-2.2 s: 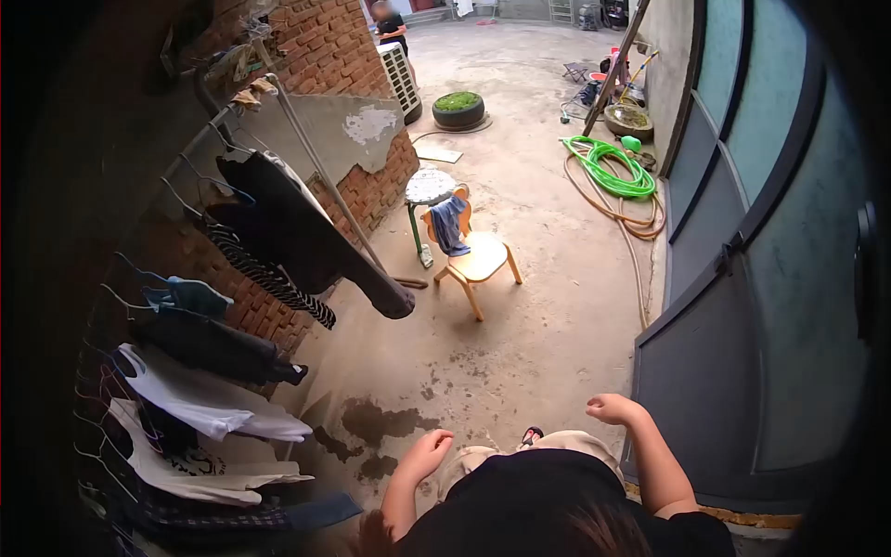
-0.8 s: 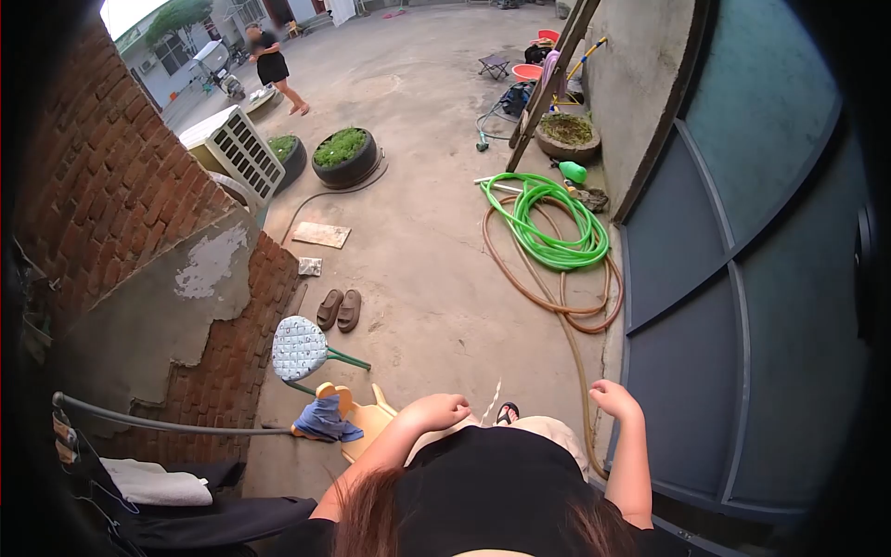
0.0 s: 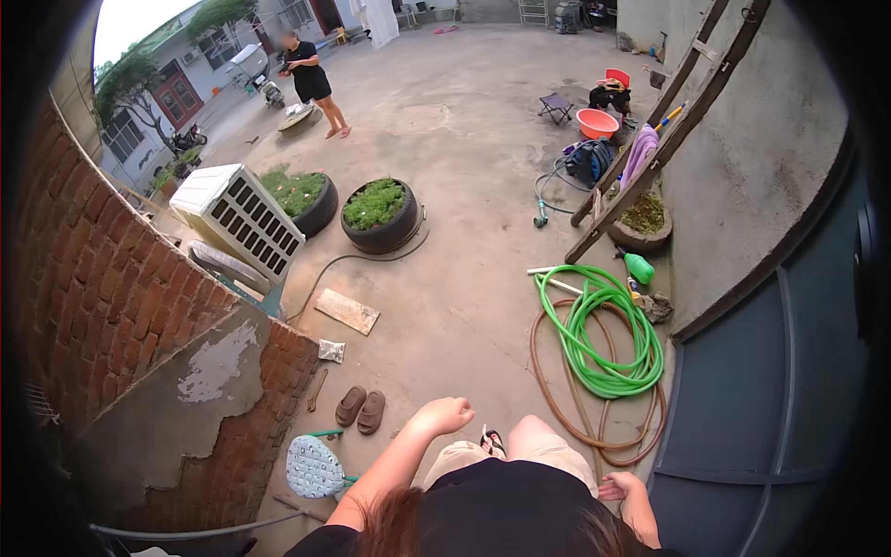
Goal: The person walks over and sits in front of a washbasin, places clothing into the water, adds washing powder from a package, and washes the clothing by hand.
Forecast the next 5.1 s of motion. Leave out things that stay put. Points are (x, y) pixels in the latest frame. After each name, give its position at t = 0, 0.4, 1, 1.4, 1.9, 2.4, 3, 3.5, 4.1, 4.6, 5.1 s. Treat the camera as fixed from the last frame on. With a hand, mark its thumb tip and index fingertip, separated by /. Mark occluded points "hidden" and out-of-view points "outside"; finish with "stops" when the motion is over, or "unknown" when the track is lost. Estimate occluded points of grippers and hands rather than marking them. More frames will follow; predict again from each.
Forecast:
left hand: (472, 415)/(466, 409) (492, 309)/(486, 314) (461, 213)/(459, 223) (441, 152)/(439, 160) (466, 111)/(464, 118) (475, 92)/(474, 99) (488, 60)/(488, 64) (503, 52)/(502, 56) (520, 45)/(519, 48) (562, 48)/(562, 51) (571, 38)/(570, 41)
right hand: (605, 479)/(601, 485) (598, 417)/(594, 423) (560, 216)/(557, 222) (570, 208)/(568, 216) (525, 2)/outside (494, 19)/(487, 16) (489, 26)/(485, 25) (526, 0)/outside (584, 46)/(585, 47) (565, 88)/(564, 92) (606, 72)/(605, 74)

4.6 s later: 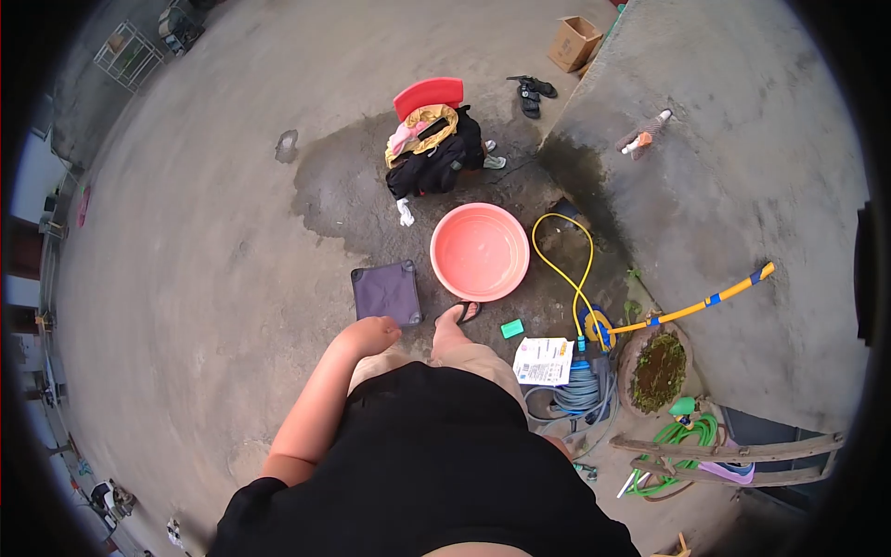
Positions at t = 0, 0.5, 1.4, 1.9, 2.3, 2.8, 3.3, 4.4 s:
black shorts with white drawstring: (422, 174) (422, 174) (422, 174) (422, 174) (422, 174) (433, 168) (426, 166) (500, 211)
left hand: (395, 331)/(393, 328) (329, 200)/(329, 206) (458, 239)/(457, 236) (430, 247)/(434, 245) (390, 186)/(391, 184) (420, 169)/(415, 158) (418, 149)/(416, 148) (505, 185)/(509, 184)
right hand: (539, 428)/(535, 427) (570, 262)/(562, 261) (446, 251)/(450, 249) (430, 252)/(433, 247) (427, 255)/(430, 249) (430, 250)/(435, 246) (426, 251)/(430, 247) (487, 237)/(496, 234)

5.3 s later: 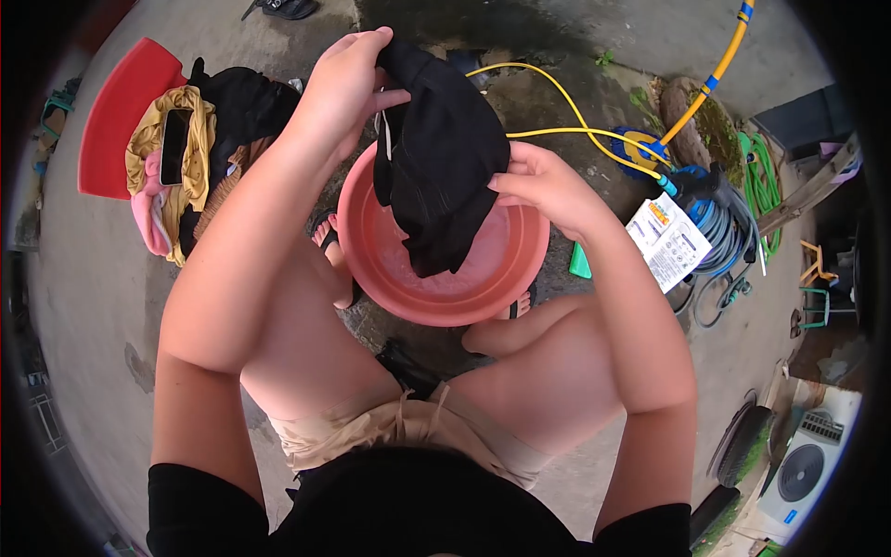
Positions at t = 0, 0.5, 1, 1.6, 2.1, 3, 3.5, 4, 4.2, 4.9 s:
black shorts with white drawstring: (440, 156) (485, 197) (466, 200) (433, 204) (502, 186) (458, 208) (499, 186) (463, 219) (463, 202) (495, 197)
left hand: (386, 29)/(397, 41) (461, 130)/(452, 115) (432, 160)/(433, 115) (471, 151)/(471, 138) (452, 163)/(468, 136) (493, 120)/(478, 150) (484, 205)/(484, 164) (482, 144)/(466, 171) (470, 104)/(483, 135) (481, 141)/(439, 185)
right hand: (490, 178)/(476, 159) (544, 130)/(519, 132) (552, 144)/(556, 137) (464, 216)/(491, 130) (573, 140)/(557, 105) (494, 226)/(507, 200) (585, 130)/(548, 120) (530, 201)/(537, 193) (482, 248)/(499, 237) (575, 142)/(553, 135)

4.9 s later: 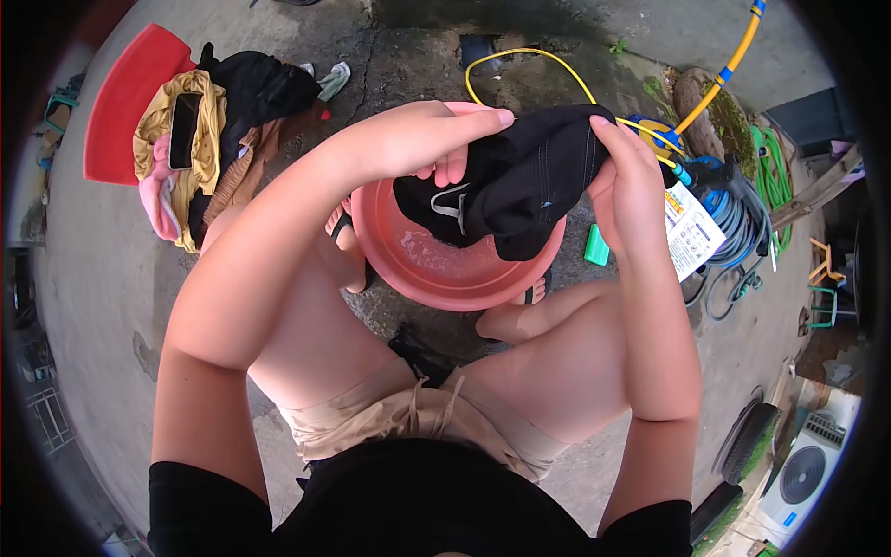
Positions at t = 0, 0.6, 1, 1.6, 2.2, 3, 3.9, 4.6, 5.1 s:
black shorts with white drawstring: (515, 178) (533, 153) (482, 161) (480, 176) (468, 220) (461, 205) (456, 206) (455, 213) (467, 192)
left hand: (509, 116)/(462, 162) (461, 171)/(453, 160) (465, 98)/(466, 91) (476, 106)/(467, 95) (437, 225)/(421, 213) (448, 207)/(449, 180) (450, 199)/(444, 178) (436, 186)/(438, 183) (406, 229)/(413, 234)
right hand: (602, 121)/(579, 113) (642, 113)/(611, 96) (564, 152)/(578, 160) (533, 151)/(553, 148) (518, 211)/(519, 203) unknown

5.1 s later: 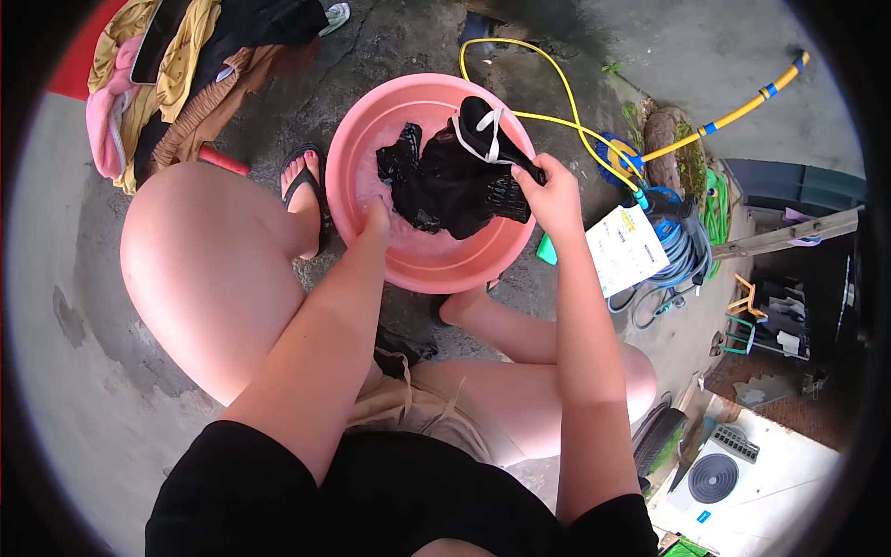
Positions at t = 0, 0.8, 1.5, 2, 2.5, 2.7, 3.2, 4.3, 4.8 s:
black shorts with white drawstring: (457, 174) (524, 173) (457, 172) (438, 179) (434, 175) (434, 175) (447, 171) (460, 161) (455, 162)
left hand: (372, 196)/(375, 202) (376, 172)/(398, 171) (412, 166)/(387, 129) (416, 188)/(415, 160) (416, 187)/(410, 159) (416, 186)/(410, 159) (419, 188)/(415, 157) (447, 214)/(451, 182) (437, 219)/(447, 183)
right hand: (516, 173)/(530, 172) (661, 147)/(654, 147) (493, 185)/(518, 160) (430, 197)/(447, 177) (429, 191)/(445, 171) (427, 193)/(443, 173) (468, 185)/(465, 177) (585, 187)/(586, 190) (629, 281)/(639, 285)

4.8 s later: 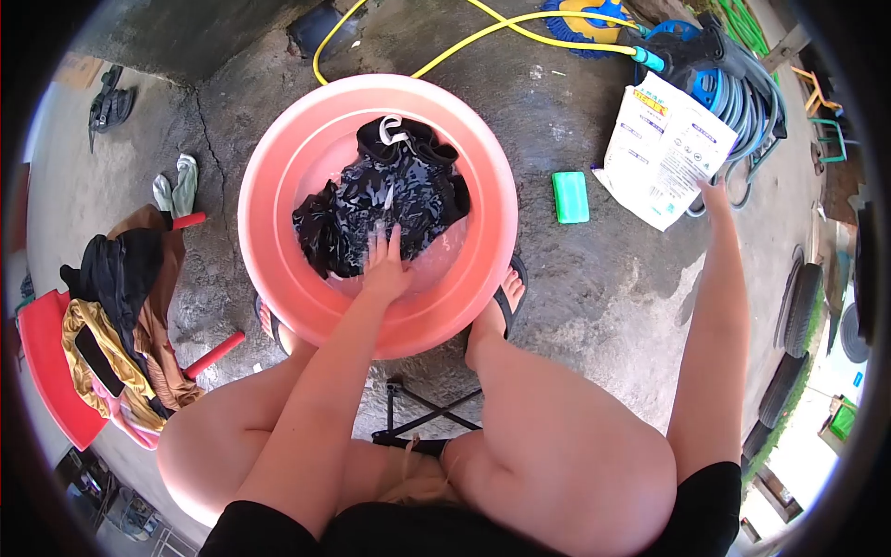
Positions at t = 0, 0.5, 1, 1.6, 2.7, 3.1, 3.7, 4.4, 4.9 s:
black shorts with white drawstring: (381, 199) (375, 204) (296, 251) stops
white washing powder bag: (664, 150) (661, 144) (591, 190) (460, 155) (463, 130) (444, 145) (443, 140) (400, 162) (415, 146)
left hand: (411, 269)/(394, 224) (426, 245)/(406, 229) (467, 218)/(461, 185) (420, 219)/(434, 209) (352, 230)/(397, 201) (370, 215)/(389, 193) (369, 222)/(384, 199) (343, 221)/(361, 198) (344, 223)/(371, 204)
right hand: (697, 179)/(712, 174) (700, 167)/(697, 162) (697, 192)/(683, 165) (615, 167)/(647, 138) (527, 201)/(556, 161) (513, 209)/(546, 164) (497, 206)/(520, 164) (457, 210)/(472, 175) (494, 198)/(508, 169)

